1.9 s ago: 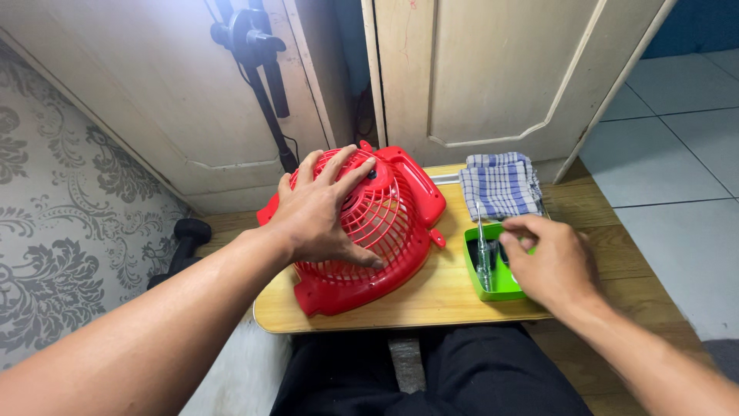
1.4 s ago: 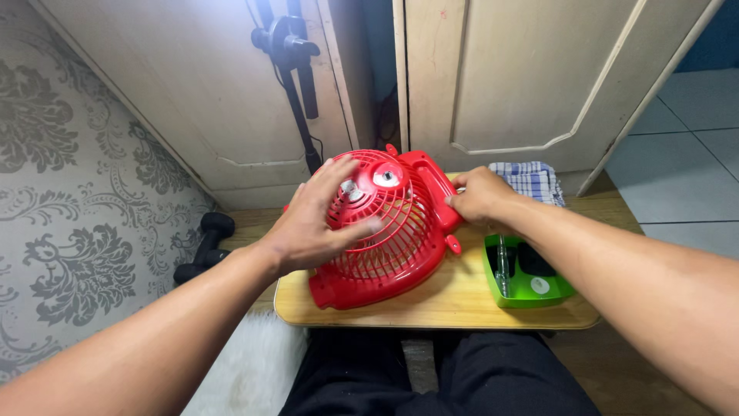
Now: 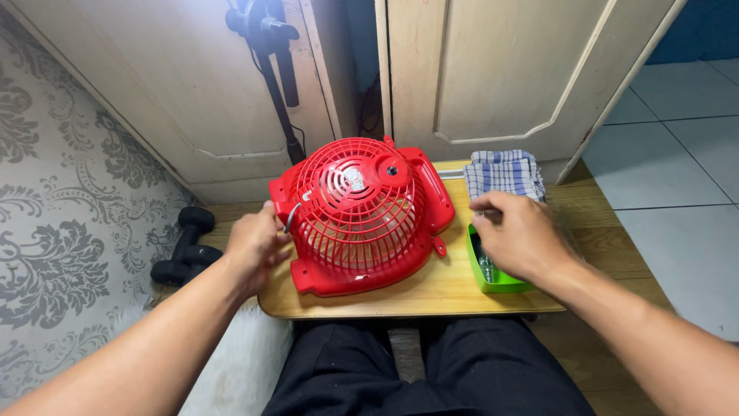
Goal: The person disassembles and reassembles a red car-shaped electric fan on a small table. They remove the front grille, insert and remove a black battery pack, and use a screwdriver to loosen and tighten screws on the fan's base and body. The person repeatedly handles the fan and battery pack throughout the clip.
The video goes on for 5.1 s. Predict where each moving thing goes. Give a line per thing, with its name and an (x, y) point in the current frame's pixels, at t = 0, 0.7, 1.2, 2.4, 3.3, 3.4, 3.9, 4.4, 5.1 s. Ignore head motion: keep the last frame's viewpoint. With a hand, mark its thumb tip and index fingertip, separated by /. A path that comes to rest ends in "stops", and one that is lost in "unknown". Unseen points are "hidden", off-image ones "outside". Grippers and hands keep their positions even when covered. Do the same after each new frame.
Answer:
red car-shaped fan: (359, 215) (362, 213) (366, 144) (372, 208) (369, 197) (375, 196) (385, 206) (393, 205) (384, 197)
left hand: (271, 198)/(284, 221) (243, 180)/(278, 211) (345, 202)/(305, 140) (303, 198)/(305, 221) (348, 262)/(312, 253) (353, 268)/(317, 242) (437, 245)/(489, 229) (440, 217)/(470, 186) (331, 261)/(396, 243)
right hand: (477, 218)/(475, 205) (434, 206)/(434, 209) (423, 91)/(422, 104) (444, 213)/(447, 218) (427, 236)/(471, 203) (429, 252)/(482, 206) (437, 246)/(491, 220) (439, 244)/(495, 219) (449, 227)/(499, 203)

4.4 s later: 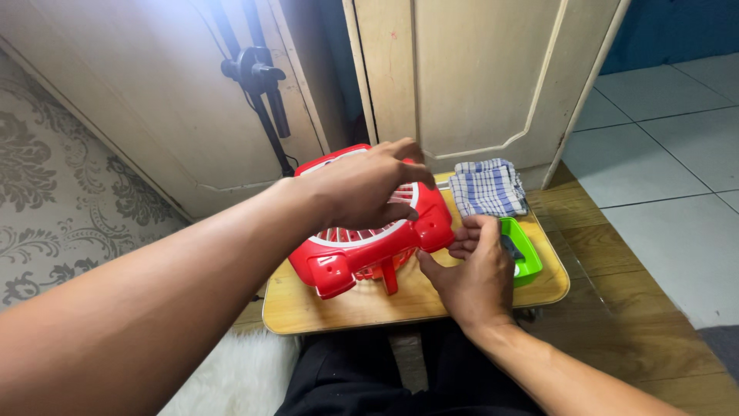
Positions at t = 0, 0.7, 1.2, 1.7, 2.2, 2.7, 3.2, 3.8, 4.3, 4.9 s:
black curved plastic piece: (512, 247) hidden hidden hidden (490, 243) (504, 232) (448, 250) (437, 252) (433, 251) (435, 243)
left hand: (410, 226)/(434, 195) (314, 276)/(372, 254) (330, 282)/(365, 238) (390, 296)/(412, 207) (396, 293)/(409, 213) (405, 288)/(409, 216) (406, 289)/(411, 218) (406, 290)/(411, 218) (407, 293)/(422, 216) (359, 238)/(357, 190)
right hand: (416, 251)/(464, 223) (424, 235)/(467, 208) (423, 241)/(466, 211) (454, 268)/(459, 250) (492, 261)/(497, 247) (514, 225)/(514, 225) (448, 261)/(443, 233) (424, 273)/(449, 243) (423, 272)/(452, 246) (422, 262)/(453, 236)

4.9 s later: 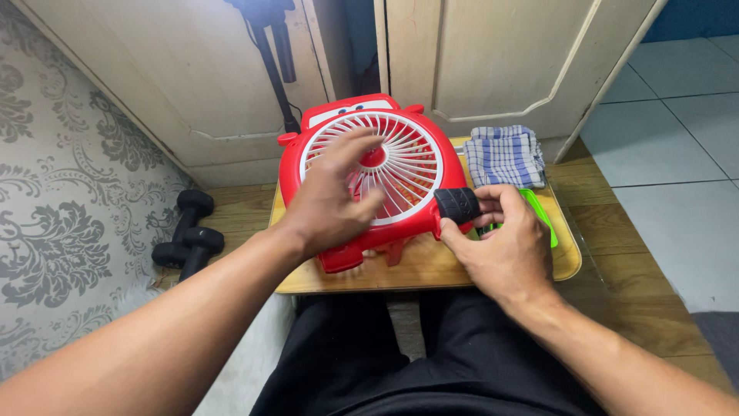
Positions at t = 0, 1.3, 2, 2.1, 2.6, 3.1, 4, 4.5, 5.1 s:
red car-shaped fan: (373, 176) (363, 174) (371, 173) (369, 173) (367, 177) (361, 194) (401, 157) (367, 178) (373, 185)
black curved plastic piece: (457, 205) (335, 239) (334, 240) (333, 240) (341, 219) (333, 156) (498, 137) hidden hidden
left hand: (379, 192)/(380, 139) (330, 228)/(340, 231) (326, 232)/(334, 239) (329, 229)/(334, 233) (332, 196)/(340, 203) (294, 140)/(314, 172) (363, 189)/(349, 192) (351, 250)/(305, 183) (391, 230)/(402, 231)
right hand: (443, 223)/(478, 199) (323, 267)/(347, 234) (356, 282)/(362, 222) (383, 247)/(393, 206) (382, 257)/(364, 185) (344, 191)/(330, 139) (460, 122)/(487, 135) (407, 225)/(402, 222) (438, 249)/(445, 263)

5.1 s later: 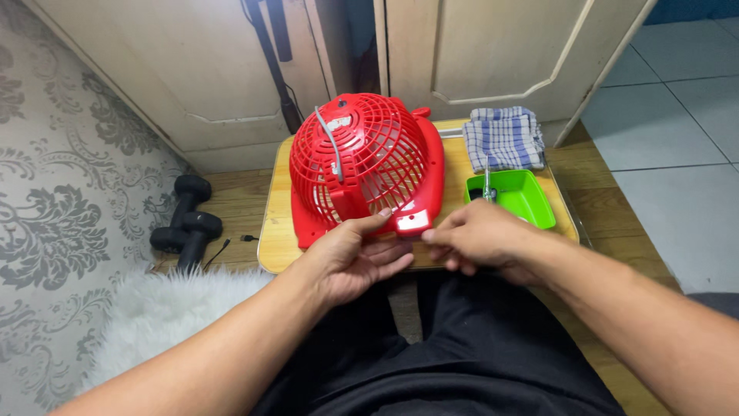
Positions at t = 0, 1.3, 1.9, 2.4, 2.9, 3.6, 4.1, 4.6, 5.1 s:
left hand: (383, 214)/(394, 215) (347, 254)/(321, 227) (338, 263)/(318, 234) (335, 259)/(317, 229) (328, 253)/(315, 219) (328, 255)/(316, 221) (325, 256)/(305, 224) (337, 242)/(335, 234) (356, 236)/(354, 237)
right hand: (431, 233)/(437, 247) (436, 191)/(441, 191) (357, 240)/(353, 229) (357, 255)/(356, 244) (332, 258)/(328, 252) (331, 260)/(333, 249) (338, 253)/(332, 244) (351, 246)/(347, 239) (371, 229)/(367, 221)

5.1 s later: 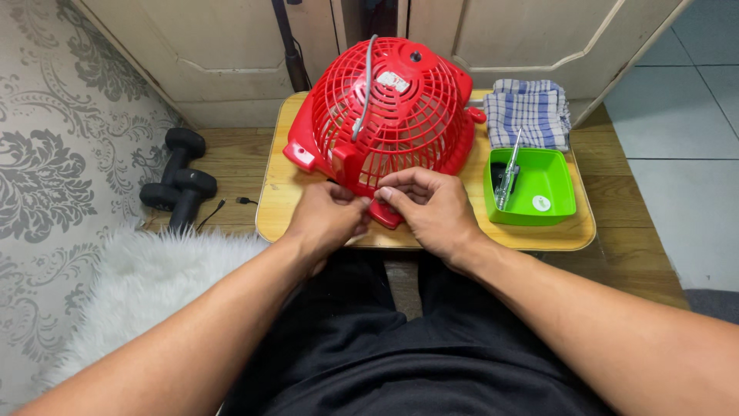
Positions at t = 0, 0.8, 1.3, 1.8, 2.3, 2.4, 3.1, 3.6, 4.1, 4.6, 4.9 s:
clear-handled screwdriver: (509, 173) (509, 173) (509, 173) (509, 173) (509, 173) (509, 173) (509, 173) (509, 155) (482, 139) (488, 158) (444, 155)
left hand: (366, 201)/(363, 202) (383, 189)/(389, 185) (377, 189)/(383, 188) (384, 192)/(382, 194) stops
right hand: (385, 195)/(380, 185) (409, 172)/(401, 168) (413, 193)/(410, 186) (405, 196)/(406, 187) (403, 198)/(404, 187) (403, 199)/(404, 187) (406, 207)/(408, 187) (494, 164)/(537, 144) (482, 150)/(484, 134) (466, 166)/(480, 150) (433, 164)/(438, 154)

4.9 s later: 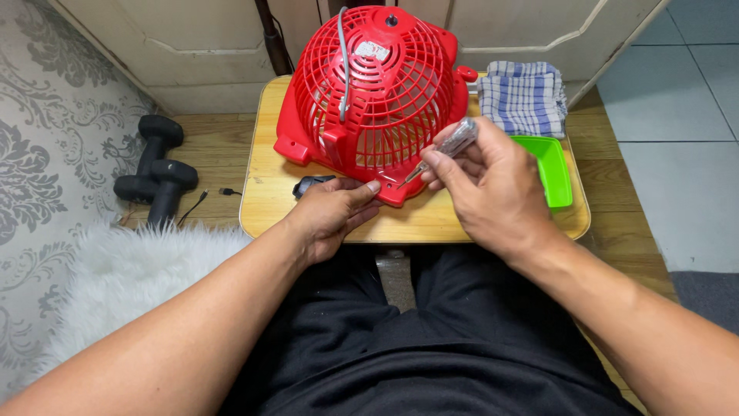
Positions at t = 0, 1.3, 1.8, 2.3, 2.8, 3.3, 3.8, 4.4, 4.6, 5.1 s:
clear-handled screwdriver: (443, 148) (420, 155) (407, 165) (399, 150) (412, 159) (404, 169) (407, 161) (417, 159) (451, 165) (426, 159)
right hand: (430, 156)/(435, 145) (408, 163)/(414, 155) (398, 173)/(407, 160) (395, 159)/(407, 148) (406, 173)/(408, 159) (413, 167)/(409, 159) (408, 164)/(416, 155) (414, 170)/(421, 159) (436, 173)/(446, 167) (420, 167)/(425, 152)

